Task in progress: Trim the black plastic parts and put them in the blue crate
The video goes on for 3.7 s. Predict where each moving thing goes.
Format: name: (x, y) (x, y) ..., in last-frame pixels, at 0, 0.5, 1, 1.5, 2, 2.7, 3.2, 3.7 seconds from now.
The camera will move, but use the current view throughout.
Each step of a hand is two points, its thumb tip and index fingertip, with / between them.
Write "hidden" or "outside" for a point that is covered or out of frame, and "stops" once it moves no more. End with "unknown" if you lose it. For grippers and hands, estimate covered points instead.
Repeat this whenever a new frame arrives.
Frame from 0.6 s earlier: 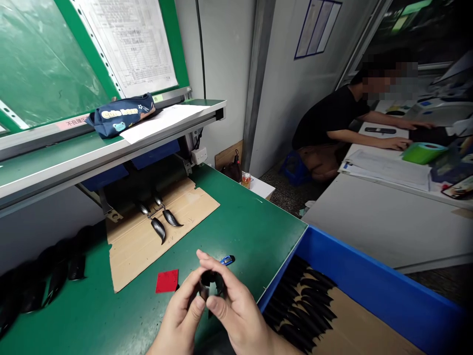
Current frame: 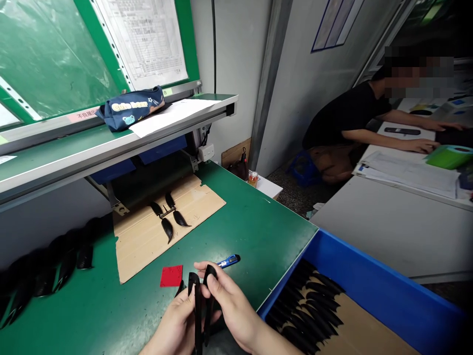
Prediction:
pair of curved black plastic parts: (201, 299) (194, 313) (190, 336) (200, 349) (201, 348) (198, 340) (192, 337) (192, 332)
blue utility knife: (227, 262) (212, 270) (219, 289) (257, 267) (259, 265) hidden hidden (260, 262)
left hand: (198, 284)/(205, 293) (194, 289)/(199, 310) (195, 304)/(191, 333) (205, 303)/(206, 340) (207, 305)/(204, 335) (210, 294)/(208, 323) (208, 296)/(211, 313) (206, 290)/(200, 286)
right hand: (212, 274)/(202, 267) (215, 267)/(213, 267) (224, 286)/(213, 295) (206, 325)/(225, 300) (210, 313)/(227, 301) (214, 309)/(216, 300) (217, 317)/(225, 295) (212, 306)/(228, 291)

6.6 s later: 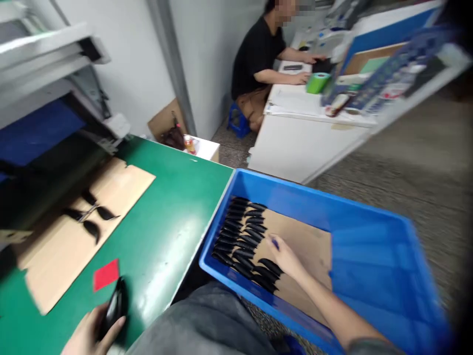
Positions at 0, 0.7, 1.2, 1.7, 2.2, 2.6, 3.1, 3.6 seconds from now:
pair of curved black plastic parts: (113, 309) (49, 336) outside outside (27, 350) (26, 351) (26, 348) (35, 347)
blue utility knife: (275, 243) (92, 331) (67, 323) (128, 264) (122, 269) (117, 274) (110, 280) (136, 270)
left hand: (122, 314)/(115, 306) (21, 353)/(55, 316) outside/(3, 336) outside/(12, 340) outside/(17, 336) outside/(11, 338) outside/(10, 334) outside/(20, 335)
right hand: (270, 241)/(270, 237) (97, 328)/(85, 338) outside/(77, 314) (63, 342)/(97, 317) outside/(95, 321) outside/(83, 322) outside/(86, 322) (61, 354)/(97, 312)

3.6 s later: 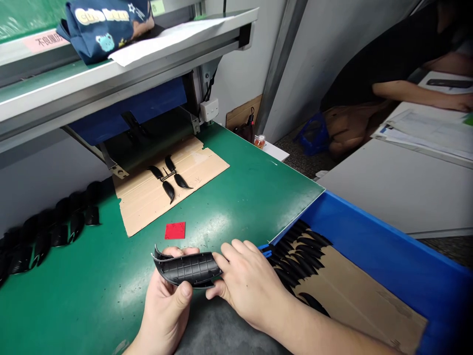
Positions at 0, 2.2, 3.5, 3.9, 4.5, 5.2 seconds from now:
pair of curved black plastic parts: (187, 268) outside hidden hidden hidden hidden
blue utility knife: (263, 250) hidden hidden hidden (223, 225) (223, 225)
sprue with four black plastic parts: (169, 177) (169, 177) (169, 177) (169, 177) (169, 178) (69, 352)
red sanding pad: (175, 231) (175, 231) (175, 231) (175, 231) (175, 231) (156, 236)
left hand: (186, 279)/(179, 254) outside unknown

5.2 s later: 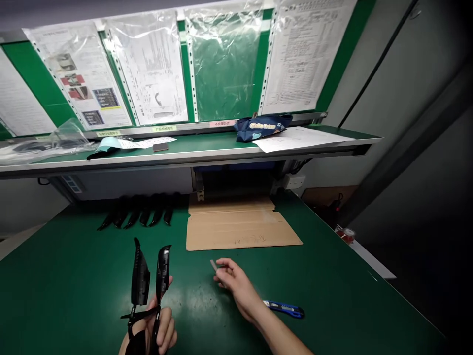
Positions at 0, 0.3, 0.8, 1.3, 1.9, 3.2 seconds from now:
sprue with four black plastic parts: (144, 314) (100, 318) (80, 320) (114, 309) (129, 294) (157, 280)
red sanding pad: (216, 268) (192, 296) (156, 329) (176, 301) (198, 285) hidden
left hand: (162, 305)/(173, 287) (125, 318)/(127, 334) (104, 322)/(105, 343) (132, 313)/(119, 343) (144, 293)/(146, 312) (160, 279)/(148, 290)
right hand: (220, 272)/(217, 266) (183, 306)/(181, 285) (129, 336)/(120, 310) (150, 323)/(137, 303) (183, 279)/(178, 275) (171, 300)/(176, 280)

